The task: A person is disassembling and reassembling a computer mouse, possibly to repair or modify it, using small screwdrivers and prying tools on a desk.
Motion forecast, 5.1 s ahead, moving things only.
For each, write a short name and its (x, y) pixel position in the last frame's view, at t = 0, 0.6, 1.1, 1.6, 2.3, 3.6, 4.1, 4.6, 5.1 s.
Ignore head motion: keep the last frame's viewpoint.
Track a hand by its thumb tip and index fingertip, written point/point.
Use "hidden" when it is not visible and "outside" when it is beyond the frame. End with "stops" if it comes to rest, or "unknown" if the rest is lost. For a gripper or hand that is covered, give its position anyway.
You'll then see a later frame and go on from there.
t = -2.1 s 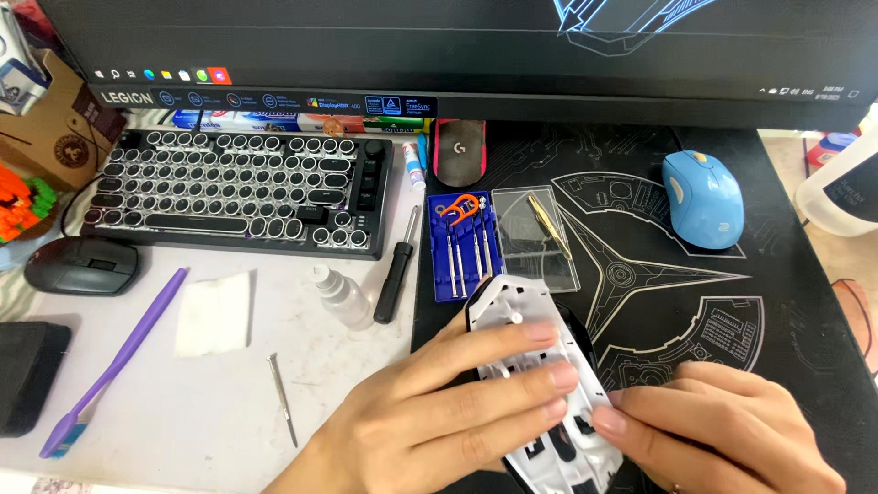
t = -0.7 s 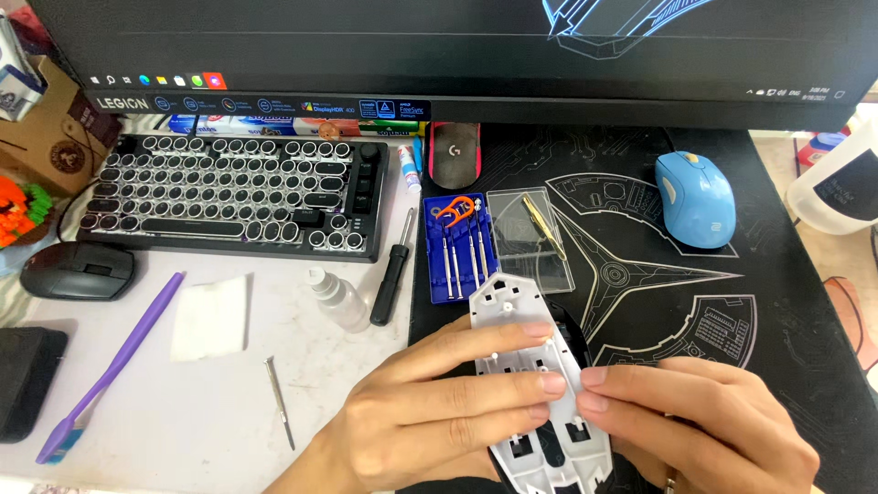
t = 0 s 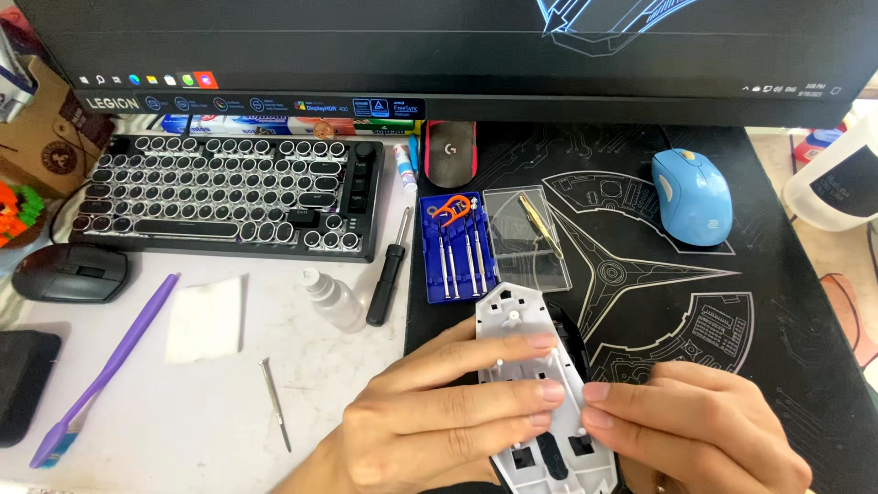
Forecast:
black and white mouse top shell: (540, 391) (548, 379) (544, 386) (560, 376) (520, 387) (539, 354) (551, 340) (542, 341) (547, 359)
small silver screwdriver with black tip: hidden hidden hidden (671, 491) (645, 482) (640, 374) (687, 355) (642, 355) (645, 356)
left hand: (527, 454)/(543, 417) (465, 449)/(543, 395) (493, 405)/(516, 405) (491, 357)/(491, 351) (498, 334)/(506, 333) (499, 339)/(510, 298) (508, 327)/(516, 294) (527, 348)/(526, 310) (538, 359)/(530, 365)
right hand: (616, 408)/(590, 401) (645, 428)/(604, 393) (642, 448)/(597, 400) (637, 425)/(601, 392) (610, 470)/(553, 404) (566, 343)/(547, 327) (580, 327)/(565, 334) (564, 345)/(538, 322) (559, 367)/(573, 382)

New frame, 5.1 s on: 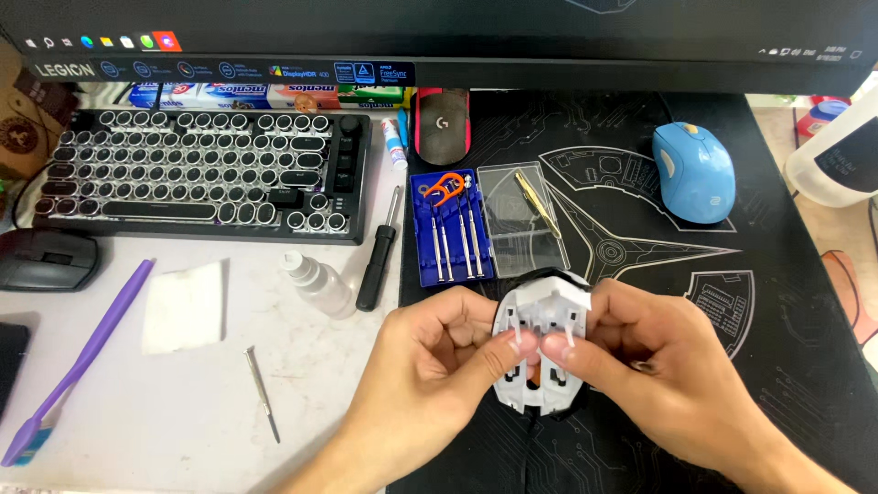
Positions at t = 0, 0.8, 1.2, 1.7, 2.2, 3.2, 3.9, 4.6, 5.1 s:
black and white mouse top shell: (540, 340) (535, 333) (531, 338) (546, 380) (547, 390) (532, 367) (528, 340) (523, 326) (506, 299)
small silver screwdriver with black tip: (640, 336) (643, 337) (635, 338) (686, 449) (672, 447) (666, 422) (645, 437) (679, 419) (688, 363)
left hand: (532, 340)/(523, 347) (521, 331)/(522, 308) (500, 318)/(515, 284) (518, 371)/(521, 332) (525, 378)/(529, 336) (498, 336)/(522, 309) (512, 340)/(514, 303) (516, 324)/(506, 302) (541, 380)/(498, 276)
right hand: (552, 348)/(566, 362) (553, 338)/(523, 302) (568, 318)/(541, 321) (589, 363)/(559, 329) (586, 382)/(559, 331) (573, 386)/(581, 281) (593, 348)/(573, 299) (565, 385)/(590, 299) (571, 345)/(599, 371)

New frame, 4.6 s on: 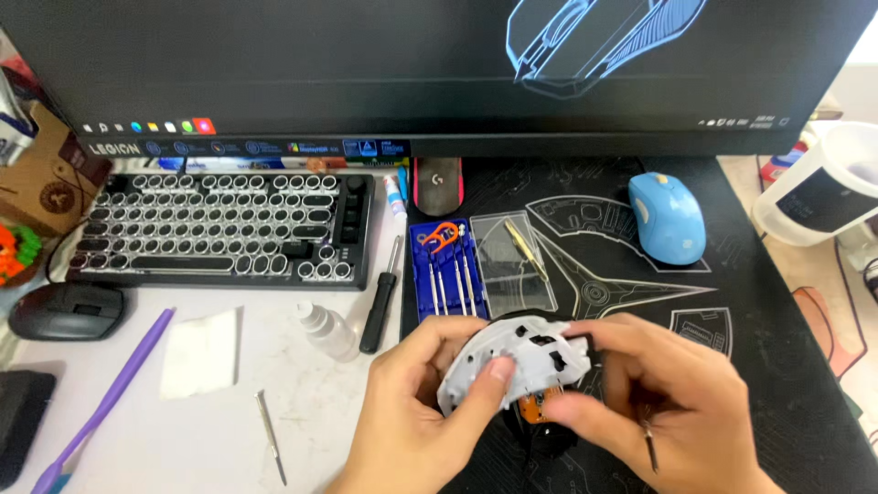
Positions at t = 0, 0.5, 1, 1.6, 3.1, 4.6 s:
black and white mouse top shell: (513, 362) (497, 338) (471, 324) (494, 401) (497, 402) (509, 375)
small silver screwdriver with black tip: (649, 443) (660, 393) (596, 298) (621, 291) stops
left hand: (506, 360)/(497, 340) (531, 413)/(490, 316) (453, 340)/(520, 303) (437, 360)/(515, 405) (471, 370)/(536, 459) (558, 426)/(560, 423)
right hand: (553, 416)/(571, 336) (559, 379)/(586, 403) (605, 307)/(590, 294) (554, 396)/(533, 354) (551, 420)/(532, 390) (550, 401)/(522, 319)

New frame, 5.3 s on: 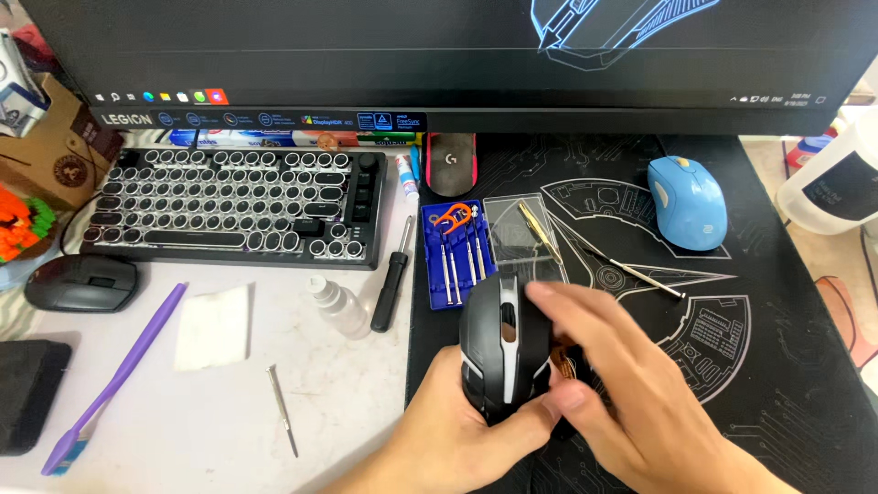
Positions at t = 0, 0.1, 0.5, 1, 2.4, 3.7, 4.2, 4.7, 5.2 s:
black and white mouse top shell: (506, 346) (507, 345) (524, 376) (527, 359) (498, 332) (503, 316) (555, 359) (620, 349) (604, 361)
left hand: (567, 389)/(556, 394) (563, 394)/(557, 397) (578, 425)/(547, 425) (563, 415)/(550, 418) (539, 375)/(511, 380) (497, 355)/(525, 278) (537, 395)/(530, 270) (516, 348)/(525, 295) (463, 333)/(481, 286)
right hand: (560, 383)/(529, 293) (576, 372)/(560, 276) (584, 396)/(552, 296) (590, 393)/(549, 282) (546, 376)/(541, 270) (546, 409)/(553, 273) (534, 481)/(541, 300) (630, 459)/(584, 267) (596, 446)/(565, 291)

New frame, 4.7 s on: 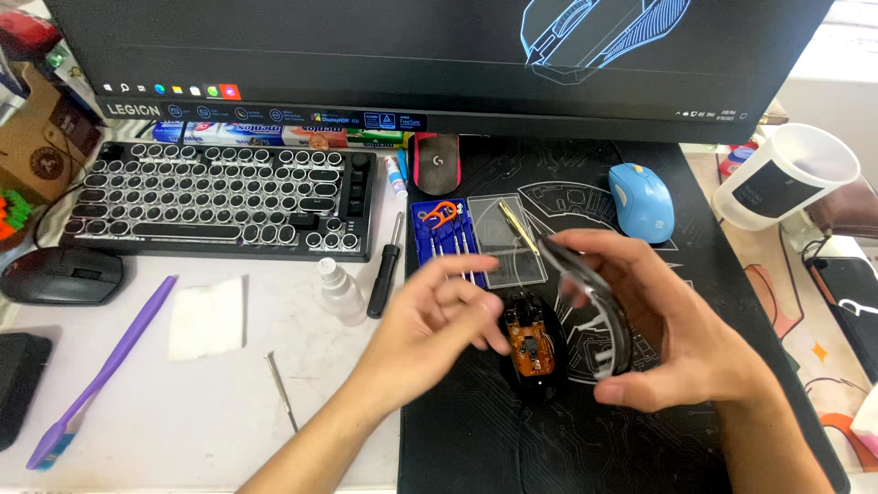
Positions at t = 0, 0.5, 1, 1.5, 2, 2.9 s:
black and white mouse top shell: (593, 309) (578, 324) (536, 331) (528, 335) (528, 336) (539, 364)
left hand: (505, 317)/(510, 274) (455, 310)/(470, 268) (455, 296)/(480, 274) (460, 300)/(481, 279) (467, 304)/(489, 285) (509, 397)/(558, 351)
right hand: (603, 393)/(561, 246) (575, 392)/(544, 269) (531, 403)/(517, 287) (522, 406)/(504, 294) (537, 410)/(515, 283) (507, 455)/(537, 441)

